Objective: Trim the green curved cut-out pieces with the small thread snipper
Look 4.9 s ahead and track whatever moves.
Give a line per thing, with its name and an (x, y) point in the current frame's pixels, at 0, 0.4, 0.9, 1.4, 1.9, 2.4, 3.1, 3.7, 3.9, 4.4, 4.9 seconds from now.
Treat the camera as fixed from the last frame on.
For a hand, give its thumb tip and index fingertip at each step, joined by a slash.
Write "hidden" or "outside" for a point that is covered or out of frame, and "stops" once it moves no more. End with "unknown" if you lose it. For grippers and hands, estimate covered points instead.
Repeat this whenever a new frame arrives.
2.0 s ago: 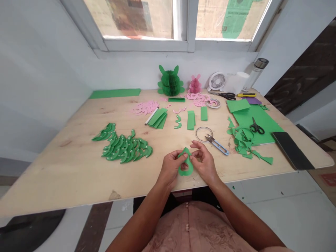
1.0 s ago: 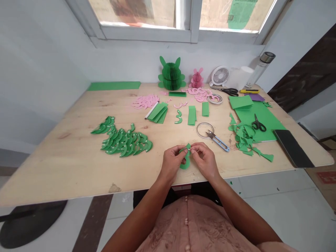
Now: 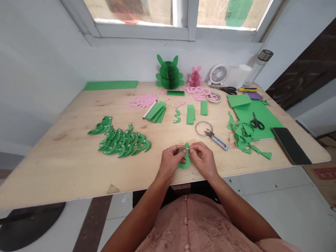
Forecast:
left hand: (190, 150)/(188, 150) (190, 150)/(188, 150) (190, 150)/(188, 150) (190, 148)/(188, 150) (190, 152)/(190, 151) (191, 152)/(190, 147) (189, 158)/(189, 154) stops
right hand: (192, 150)/(188, 152) (192, 151)/(189, 152) (193, 151)/(188, 153) (194, 150)/(189, 151) (191, 151)/(190, 152) (191, 150)/(191, 153) (192, 148)/(192, 150) (212, 133)/(211, 133) stops

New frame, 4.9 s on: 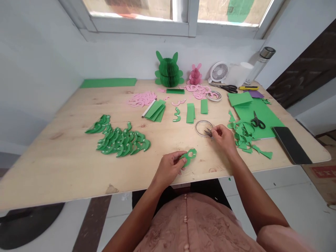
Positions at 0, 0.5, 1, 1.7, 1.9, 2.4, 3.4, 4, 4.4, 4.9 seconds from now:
green curved paper cut-out: (188, 156) (188, 149) (185, 148) (185, 147) (182, 146) (183, 142) (185, 143) (187, 143) stops
left hand: (188, 160)/(189, 155) (183, 153)/(185, 147) (184, 155)/(186, 150) (188, 158)/(188, 157) (187, 156)/(186, 154) (186, 153)/(185, 151) (187, 154)/(187, 151) (188, 156)/(188, 152) (187, 156)/(189, 153) (191, 156)/(189, 155)
right hand: (212, 131)/(212, 134) (194, 153)/(195, 156) (188, 154)/(190, 156) (192, 159)/(191, 161) (193, 154)/(193, 156) stops

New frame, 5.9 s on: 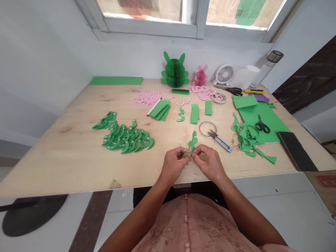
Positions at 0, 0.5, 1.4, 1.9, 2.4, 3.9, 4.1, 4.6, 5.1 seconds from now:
green curved paper cut-out: (192, 143) (191, 143) (192, 145) (194, 148) (194, 152) hidden hidden (183, 157) (183, 157)
blue-handled thread snipper: (220, 141) (220, 141) (220, 141) (220, 141) (220, 141) (219, 138) (229, 133) (233, 134) (220, 129)
thin white tape roll: (208, 129) (208, 129) (208, 129) (208, 129) (208, 129) (208, 129) (209, 130) (209, 124) (206, 120)
left hand: (192, 156)/(191, 157) (191, 154)/(190, 154) (192, 154)/(190, 156) (195, 156)/(192, 159) (197, 150)/(194, 155) (201, 141)/(204, 140) (208, 138)/(210, 138) (208, 131)/(209, 133) (207, 127)/(206, 129)
right hand: (194, 154)/(194, 157) (197, 152)/(195, 152) (194, 153)/(196, 158) (197, 149)/(197, 152) (198, 147)/(198, 148) (218, 140)/(219, 137) (226, 136)/(226, 133) (231, 131)/(227, 126) (219, 131)/(216, 129)

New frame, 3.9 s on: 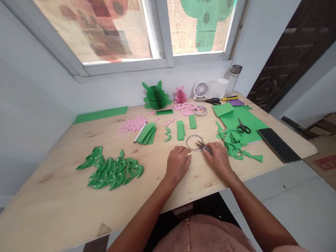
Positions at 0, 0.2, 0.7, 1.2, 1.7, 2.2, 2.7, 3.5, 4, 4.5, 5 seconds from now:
blue-handled thread snipper: (206, 148) (213, 142) (215, 143) (204, 140) (203, 143) stops
thin white tape roll: (195, 143) (195, 142) (194, 137) (190, 134) (189, 135) stops
left hand: (189, 156)/(192, 154) (195, 151)/(198, 150) (193, 144)/(195, 146) (190, 141)/(191, 143) (190, 141)/(191, 143) (190, 142)/(191, 142) (190, 141)/(191, 142) (190, 142)/(193, 138) stops
right hand: (205, 150)/(206, 147) (210, 145)/(211, 142) (213, 140)/(209, 135) (202, 142)/(201, 140) (200, 144)/(198, 142) stops

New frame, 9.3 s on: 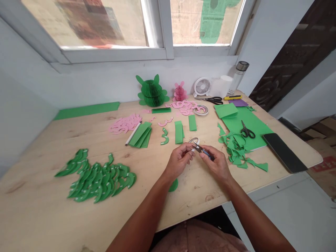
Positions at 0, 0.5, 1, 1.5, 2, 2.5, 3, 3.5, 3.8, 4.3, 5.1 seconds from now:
blue-handled thread snipper: (204, 151) (203, 151) (203, 151) (207, 150) (208, 151) (203, 153) (201, 155) (198, 156) (198, 156) (200, 152) (203, 158)
left hand: (194, 153)/(196, 148) (194, 153)/(196, 149) (194, 153)/(196, 148) (193, 153)/(197, 150) (193, 156)/(202, 151) (190, 152)/(192, 147) (194, 153)/(193, 150) (193, 154)/(191, 153) (191, 151)/(188, 151) (183, 145)/(179, 145) (185, 172)/(182, 174)
right hand: (201, 155)/(198, 148) (201, 155)/(198, 148) (201, 155)/(199, 149) (203, 154)/(202, 147) (204, 154)/(203, 145) (201, 155)/(202, 146) (198, 158)/(198, 149) (196, 159)/(196, 150) (196, 159)/(196, 150) (199, 156)/(199, 149) (200, 159)/(197, 155)

